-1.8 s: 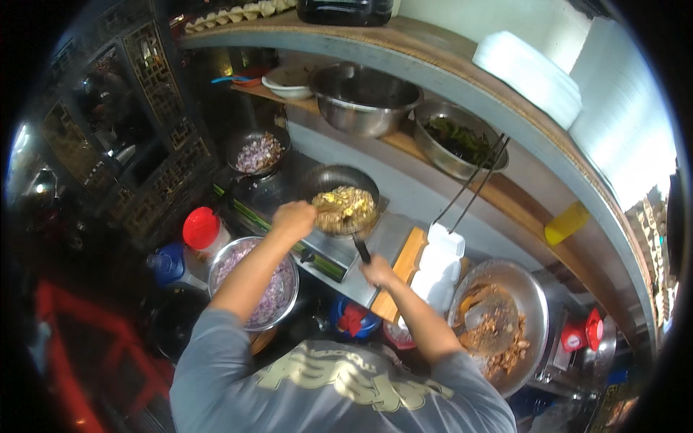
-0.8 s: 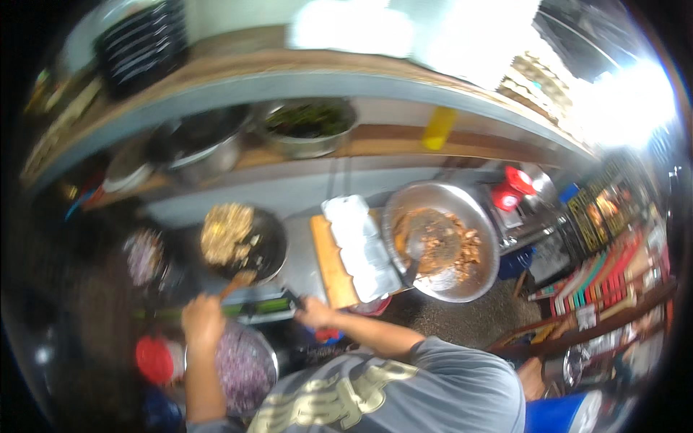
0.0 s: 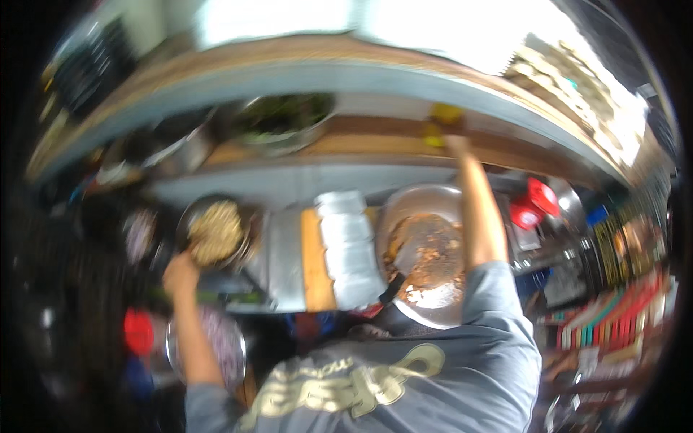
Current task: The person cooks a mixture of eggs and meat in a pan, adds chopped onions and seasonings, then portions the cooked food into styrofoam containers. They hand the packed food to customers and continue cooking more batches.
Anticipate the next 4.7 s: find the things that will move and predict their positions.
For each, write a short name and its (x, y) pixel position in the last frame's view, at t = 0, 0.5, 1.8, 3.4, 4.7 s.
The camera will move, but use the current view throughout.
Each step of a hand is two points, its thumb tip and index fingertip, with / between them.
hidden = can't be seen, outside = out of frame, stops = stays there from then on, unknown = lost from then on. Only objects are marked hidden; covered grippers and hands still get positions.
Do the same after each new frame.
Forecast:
wooden spatula: (209, 245) (217, 228) (206, 243) hidden (222, 337)
yellow squeeze bottle: (442, 126) (326, 222) (236, 190) hidden (438, 124)
left hand: (188, 262)/(188, 261) (195, 246)/(196, 244) (192, 252)/(194, 252) (234, 278)/(234, 276) (235, 336)/(232, 337)
right hand: (430, 117)/(444, 113) (354, 233)/(344, 203) (231, 202)/(222, 192) (455, 148)/(475, 138) (407, 252)/(408, 235)

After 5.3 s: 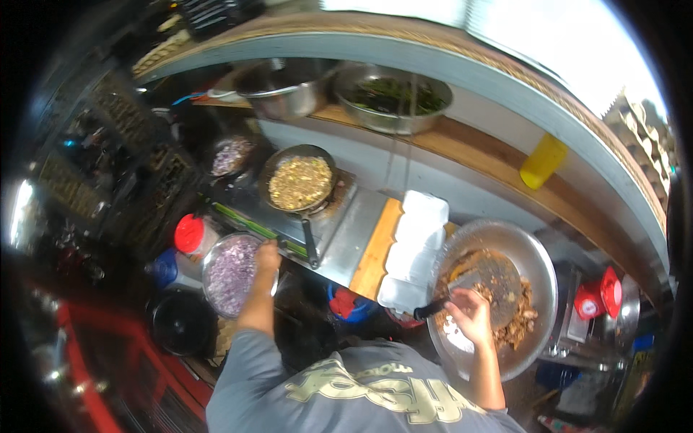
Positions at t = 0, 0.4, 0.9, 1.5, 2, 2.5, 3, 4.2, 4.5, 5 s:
blue plastic serving spoon: (187, 99) (187, 99) (185, 99) (183, 100) (267, 176) (291, 175) (273, 162) (296, 167) (286, 172) (308, 165)
white styrofoam clamshell container: (423, 214) (423, 214) (423, 214) (430, 219) (433, 201) (409, 312) (342, 178) (332, 181) (337, 187) (357, 199)
left hand: (275, 250)/(273, 244) (210, 193)/(209, 191) (187, 101)/(185, 97) (182, 117)/(177, 116) (257, 192)/(256, 194) (283, 176)/(284, 181) (259, 173)/(263, 176) (278, 195)/(278, 189) (262, 190)/(265, 183) (288, 166)/(293, 166)
right hand: (445, 306)/(451, 293) (394, 299)/(399, 289) (372, 280)/(380, 274) (438, 213)/(451, 222) (450, 203)/(461, 204) (417, 321)/(432, 302) (341, 198)/(343, 192) (334, 191)/(334, 186) (341, 198)/(342, 192) (359, 212)/(363, 203)

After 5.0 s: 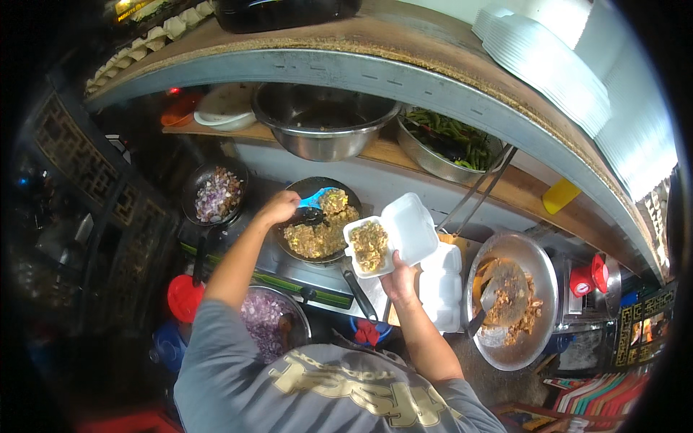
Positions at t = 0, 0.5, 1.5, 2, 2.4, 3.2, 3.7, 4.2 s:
black frying pan: (317, 220) (317, 220) (317, 220) (317, 220) (317, 220) (317, 220) (317, 220) (354, 263)
blue plastic serving spoon: (317, 199) (285, 219) (306, 242) (306, 242) (306, 242) (304, 224) (372, 266) (476, 273)
white styrofoam clamshell container: (390, 236) (363, 224) (422, 285) (440, 250) (442, 244) stops
left hand: (297, 203)/(300, 202) (273, 236)/(270, 236) (406, 279)/(388, 270) (419, 244)/(404, 242) (393, 291)/(388, 284) (299, 272)/(293, 272) (381, 312)/(378, 303) (386, 320)/(388, 327)
right hand: (395, 250)/(393, 239) (369, 234)/(359, 226) (488, 331)/(494, 310) (518, 344)/(519, 332) (523, 333)/(525, 320) (415, 290)/(414, 285) (379, 297)/(371, 299) (482, 303)/(478, 305)

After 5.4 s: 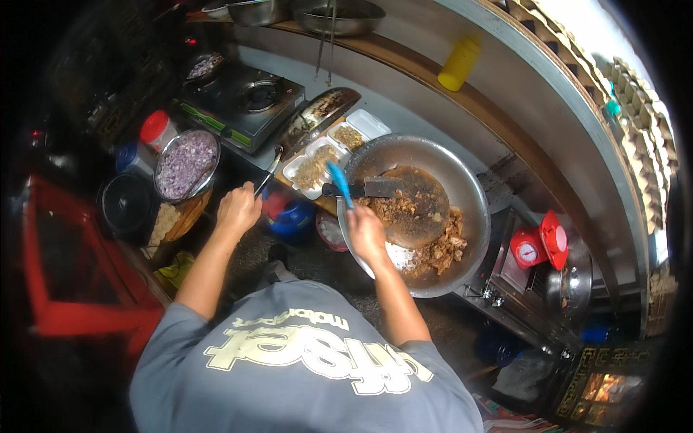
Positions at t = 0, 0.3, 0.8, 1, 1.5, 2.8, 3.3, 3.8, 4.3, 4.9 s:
black frying pan: (319, 119) (322, 124) (256, 92) (253, 81) (253, 80) (253, 80) (223, 64) (214, 57) (206, 50) (206, 50)
frying pan with onions and meat: (204, 67) (204, 67) (204, 67) (204, 67) (204, 67) (205, 62) (182, 45) (192, 48) (250, 80) (254, 83)
blue plastic serving spoon: (340, 182) (332, 140) (376, 173) (390, 172) (355, 157) (414, 205) (414, 205) (414, 205) (414, 205) (425, 218)
left hand: (260, 197)/(250, 193) (256, 199)/(246, 196) (226, 159)/(224, 161) (227, 129)/(226, 132) (301, 163)/(302, 159) (177, 98)/(172, 99) (157, 88)/(157, 90) (164, 96)/(163, 99) (221, 126)/(218, 129) (220, 136)/(215, 136)
right hand: (360, 213)/(360, 210) (340, 161)/(339, 150) (382, 194)/(383, 191) (391, 203)/(388, 195) (344, 188)/(347, 180) (224, 132)/(234, 140) (204, 114)/(207, 117) (172, 102)/(181, 106) (243, 198)/(250, 192) (424, 252)/(433, 250)

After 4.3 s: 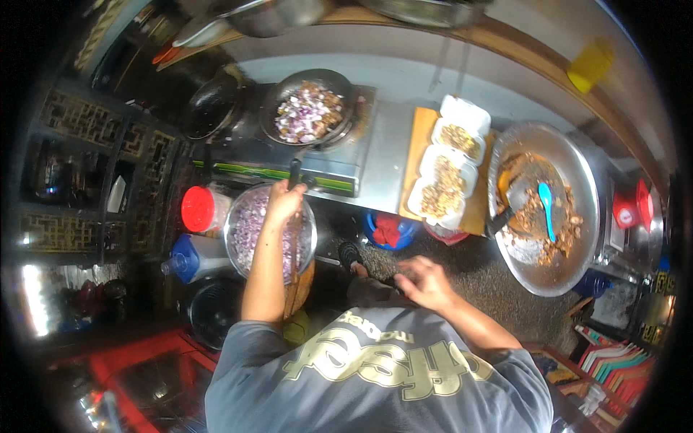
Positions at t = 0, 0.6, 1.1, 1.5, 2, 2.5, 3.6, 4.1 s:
frying pan with onions and meat: (309, 109) (329, 113) stops
blue plastic serving spoon: (547, 208) (541, 202) (571, 201) (585, 212) (499, 170) (437, 188) (417, 198) (438, 202)
left hand: (302, 184)/(299, 189) (288, 182)/(280, 184) (286, 177)/(300, 187) (306, 188)/(289, 177) (433, 229)/(428, 219) (407, 200)/(409, 194) (386, 206)/(393, 202) (412, 205)/(416, 202)
right hand: (399, 275)/(401, 263) (548, 238)/(553, 232) (562, 239)/(561, 243) (576, 252)/(569, 252) (499, 238)/(486, 234) (485, 270)/(471, 255) (533, 244)/(523, 232) (531, 244)/(525, 232)

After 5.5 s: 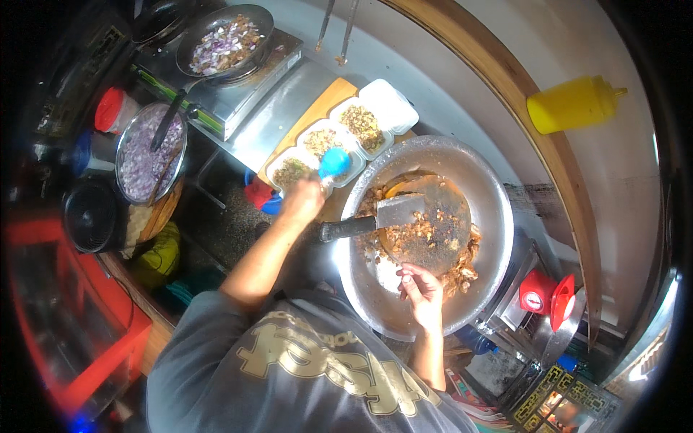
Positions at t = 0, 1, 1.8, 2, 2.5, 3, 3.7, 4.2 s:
blue plastic serving spoon: (332, 166) (304, 157) (311, 199) (300, 184) (316, 127) (341, 137) (321, 152) (328, 137)
white styrofoam clamshell container: (374, 118) (374, 118) (361, 129) (361, 124) (414, 111) (386, 143) (429, 186) (441, 200)
left hand: (317, 188)/(315, 179) (280, 195)/(284, 179) (291, 222)/(289, 214) (277, 205)/(280, 195) (297, 152)/(297, 145) (311, 144)/(309, 142) (294, 158)/(295, 157) (312, 161)/(310, 158)
right hand: (404, 278)/(402, 266) (424, 87)/(430, 98) (365, 131)/(372, 120) (360, 125)/(363, 115) (436, 102)/(417, 95) (426, 135)/(397, 123) (463, 181)/(437, 163) (476, 199)/(454, 178)

